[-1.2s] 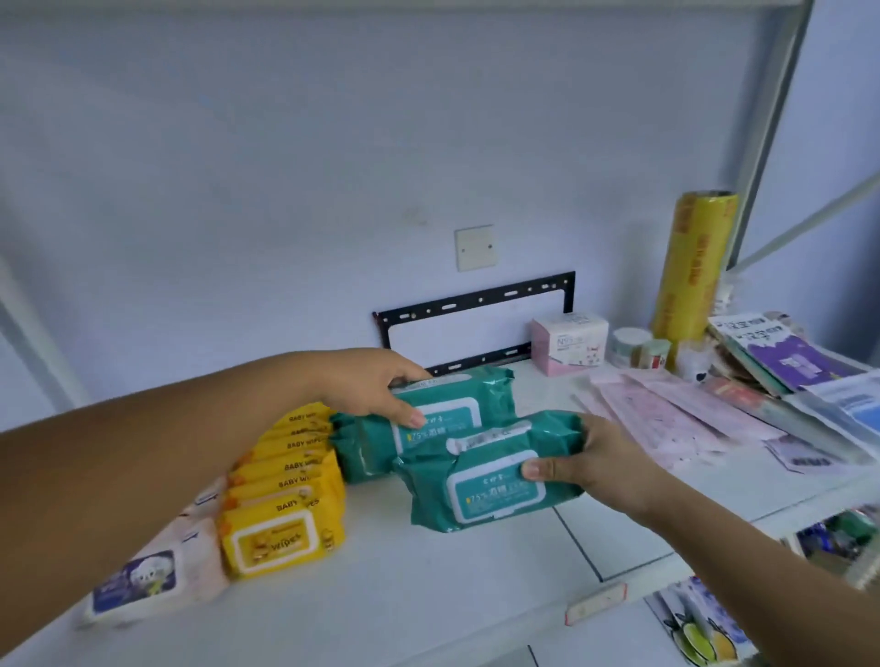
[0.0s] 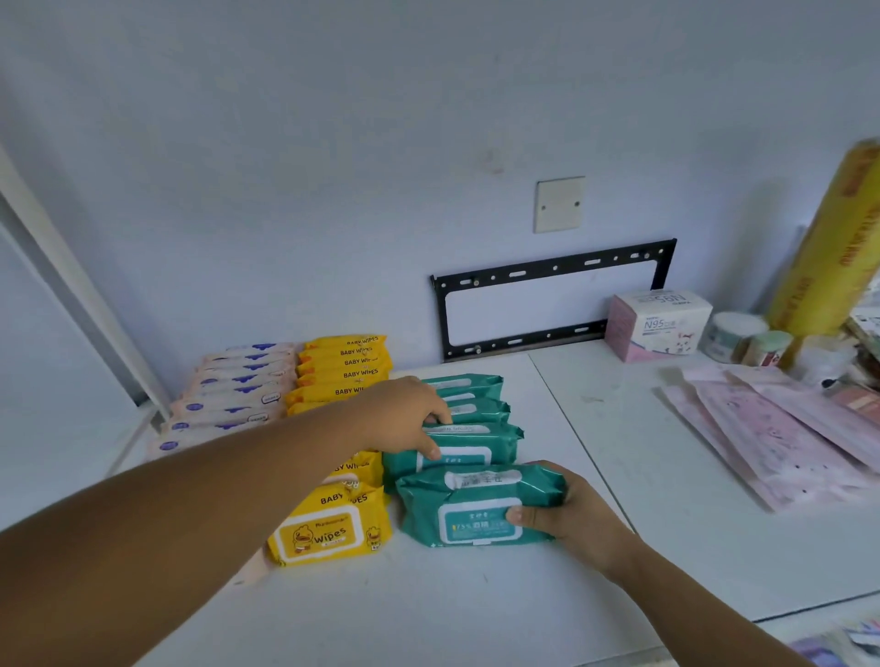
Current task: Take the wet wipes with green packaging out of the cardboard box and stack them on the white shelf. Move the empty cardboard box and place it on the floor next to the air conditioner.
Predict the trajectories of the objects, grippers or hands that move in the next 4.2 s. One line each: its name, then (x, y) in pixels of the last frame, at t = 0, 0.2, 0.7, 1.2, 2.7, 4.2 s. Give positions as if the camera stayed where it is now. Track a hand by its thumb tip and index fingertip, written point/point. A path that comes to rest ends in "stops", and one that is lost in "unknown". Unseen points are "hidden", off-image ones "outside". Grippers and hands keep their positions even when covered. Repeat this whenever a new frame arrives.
green wet wipes pack: (478, 505) (469, 499) (460, 495) (464, 499) (465, 506) (465, 506)
left hand: (444, 453)/(451, 419) (436, 452)/(444, 428) (428, 435)/(429, 424) (403, 468)/(406, 458) outside outside
right hand: (509, 519)/(509, 481) (496, 513)/(506, 478) (485, 501)/(501, 466) (490, 507)/(505, 472) outside outside

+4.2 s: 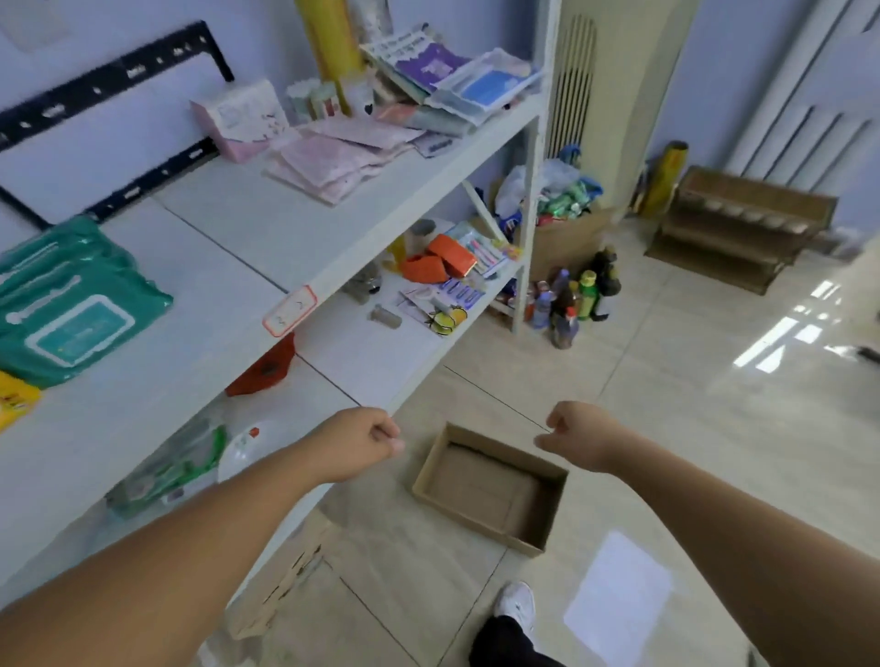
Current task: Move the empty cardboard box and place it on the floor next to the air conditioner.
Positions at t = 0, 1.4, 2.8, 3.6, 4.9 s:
open brown cardboard box: (491, 487) (489, 488) (631, 287) (752, 171) (857, 80)
left hand: (401, 446)/(397, 438) (429, 485)/(422, 480) (508, 275)/(514, 279) (624, 167)/(628, 171) (743, 88)/(747, 89)
right hand: (534, 437)/(549, 426) (544, 537)/(543, 543) (763, 382)/(755, 395) outside outside

